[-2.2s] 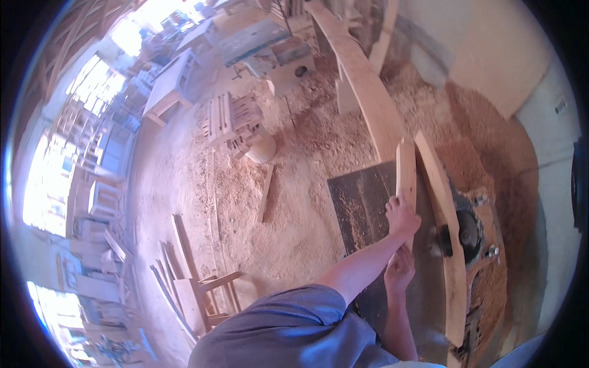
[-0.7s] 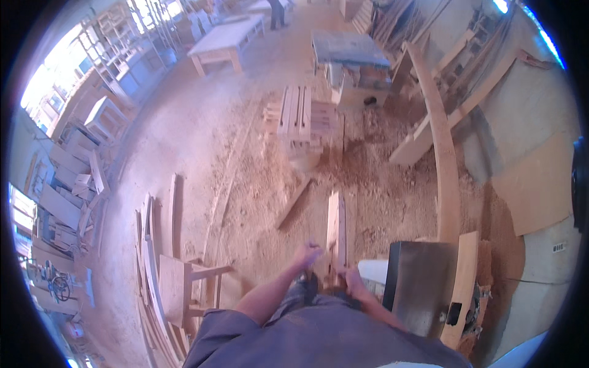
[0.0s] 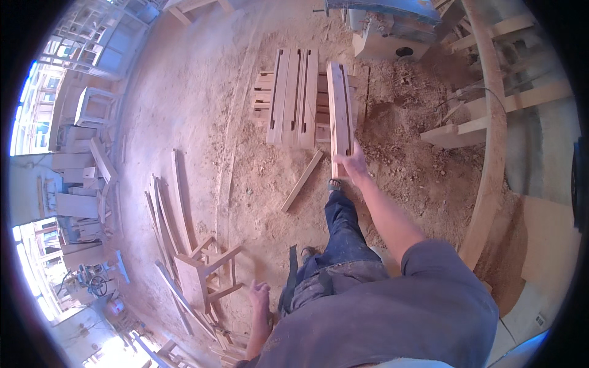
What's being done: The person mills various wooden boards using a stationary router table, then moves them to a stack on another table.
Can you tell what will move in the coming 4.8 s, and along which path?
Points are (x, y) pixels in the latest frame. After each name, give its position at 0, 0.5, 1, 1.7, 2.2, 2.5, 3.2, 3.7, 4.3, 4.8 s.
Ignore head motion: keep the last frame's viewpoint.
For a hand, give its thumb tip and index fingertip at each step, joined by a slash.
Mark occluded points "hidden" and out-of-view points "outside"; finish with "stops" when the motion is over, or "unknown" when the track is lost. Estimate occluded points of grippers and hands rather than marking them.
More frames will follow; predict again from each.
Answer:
grooved wooden board with mortise slots: (340, 118) (325, 96) stops
left hand: (266, 286)/(255, 280) (289, 270)/(277, 263) (278, 246)/(272, 239) (248, 237)/(245, 228) (269, 234)/(270, 228) (290, 277)/(287, 270) (339, 361)/(342, 359) outside outside outside
right hand: (334, 158)/(342, 143) (324, 146)/(328, 136) (358, 172)/(360, 161) (349, 278)/(353, 271) (329, 300)/(336, 295) (305, 330)/(308, 328) (295, 343)/(296, 340) outside/(299, 367) outside outside

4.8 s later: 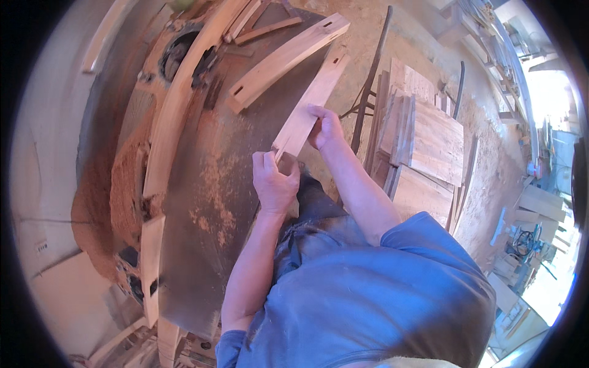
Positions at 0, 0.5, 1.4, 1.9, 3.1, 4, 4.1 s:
wooden board with mortise slots and tenons: (310, 106) (172, 276) (171, 309) (169, 309) (178, 317) (155, 307) (155, 306)
left hand: (292, 162)/(276, 156) (230, 254)/(210, 236) (208, 287)/(210, 283) (214, 303)/(219, 306) (203, 315)/(203, 315) (183, 309)/(185, 304) (182, 309)/(184, 304)
right hand: (309, 106)/(304, 103) (239, 227)/(228, 206) (189, 237)/(167, 238) (193, 238)/(174, 240) (197, 240)/(184, 249) (188, 247)/(172, 252) (189, 247)/(173, 254)

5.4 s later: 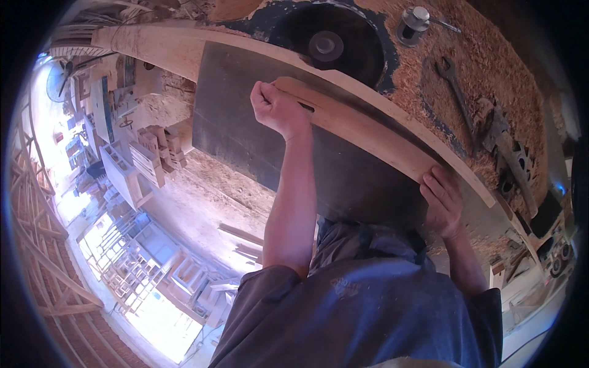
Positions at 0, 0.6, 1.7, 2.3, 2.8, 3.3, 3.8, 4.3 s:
wooden board with mortise slots and tenons: (361, 128) (365, 121) (363, 117) (376, 114) (376, 122) (355, 109) (327, 98) (302, 83)
left hand: (263, 84)/(261, 80) (263, 72)/(262, 69) (265, 67)/(261, 61) (297, 73)/(268, 75) (292, 76)/(275, 69) (268, 69)/(260, 63) (248, 61)/(237, 55) (244, 58)/(230, 53)
right hand: (429, 195)/(424, 189) (429, 189)/(425, 187) (433, 184)/(426, 181) (428, 175)/(423, 171) (412, 178)/(413, 174) (393, 168)/(392, 161) (372, 152)/(370, 146) (340, 131)/(338, 128)

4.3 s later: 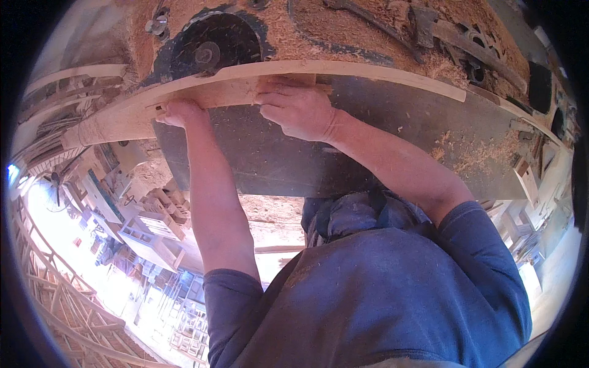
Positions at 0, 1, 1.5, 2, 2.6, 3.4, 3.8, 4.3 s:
wooden board with mortise slots and tenons: (230, 93) (205, 96) (198, 93) (195, 89) (186, 129) (204, 141) (200, 120) (195, 92)
left hand: (180, 100)/(169, 101) (170, 107)/(159, 107) (166, 111)/(158, 108) (147, 101)/(142, 114) (155, 118)/(147, 119) (173, 135)/(158, 143) (180, 107)/(168, 131) (171, 92)/(165, 111)
right hand: (275, 114)/(270, 112) (236, 114)/(233, 114) (229, 113)/(224, 112) (232, 107)/(222, 107) (235, 178)/(228, 176) (265, 183)/(252, 183) (263, 135)/(243, 133) (260, 104)/(239, 99)

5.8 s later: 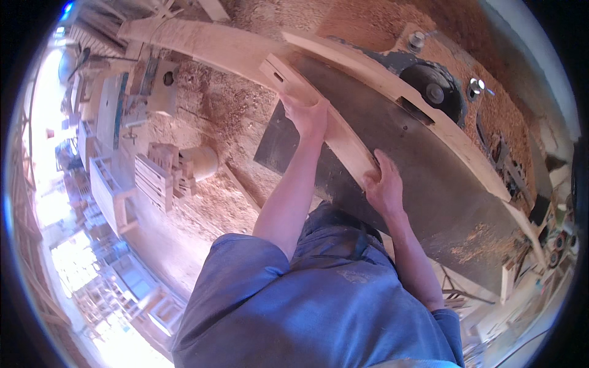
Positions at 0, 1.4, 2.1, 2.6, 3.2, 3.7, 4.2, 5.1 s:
wooden board with mortise slots and tenons: (327, 120) (160, 188) (151, 179) stops
left hand: (324, 101)/(279, 97) (178, 202)/(160, 196) (159, 191)/(148, 184) (238, 224)/(237, 219) (249, 221)/(247, 219) (342, 238)/(346, 238) (336, 212)/(340, 211) (499, 265)/(513, 250)
right hand: (371, 177)/(376, 152) (343, 223)/(346, 211) (282, 215)/(285, 205) (293, 240)/(293, 231) (305, 273)/(313, 268) (341, 292)/(348, 289) (376, 291)/(380, 286) (472, 288)/(473, 285)

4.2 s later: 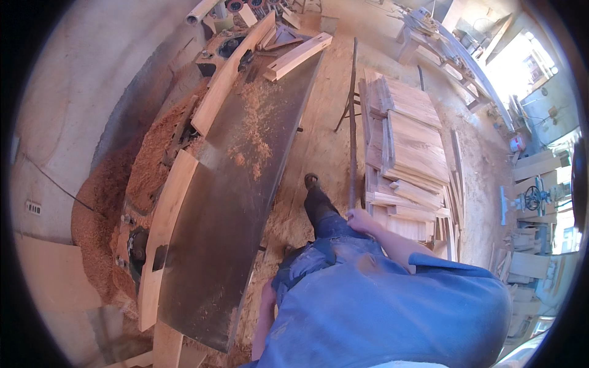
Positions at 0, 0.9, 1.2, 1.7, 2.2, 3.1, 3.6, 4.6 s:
wooden board with mortise slots and tenons: (299, 56) (299, 56) (299, 56) (282, 71) (215, 203) (203, 224) (181, 223) (166, 233)
left hand: (278, 282)/(279, 277) (277, 88)/(257, 80) (271, 81)/(255, 89) (262, 124)/(232, 136) (212, 266)/(210, 283) (216, 282)/(219, 297) (191, 280)/(201, 295) (178, 267)/(182, 282)
right hand: (349, 221)/(345, 217) (327, 95)/(326, 94) (329, 47)/(330, 49) (318, 51)/(313, 48) (230, 138)/(234, 139) (227, 173)/(218, 179) (216, 177)/(210, 184) (209, 173)/(206, 179)

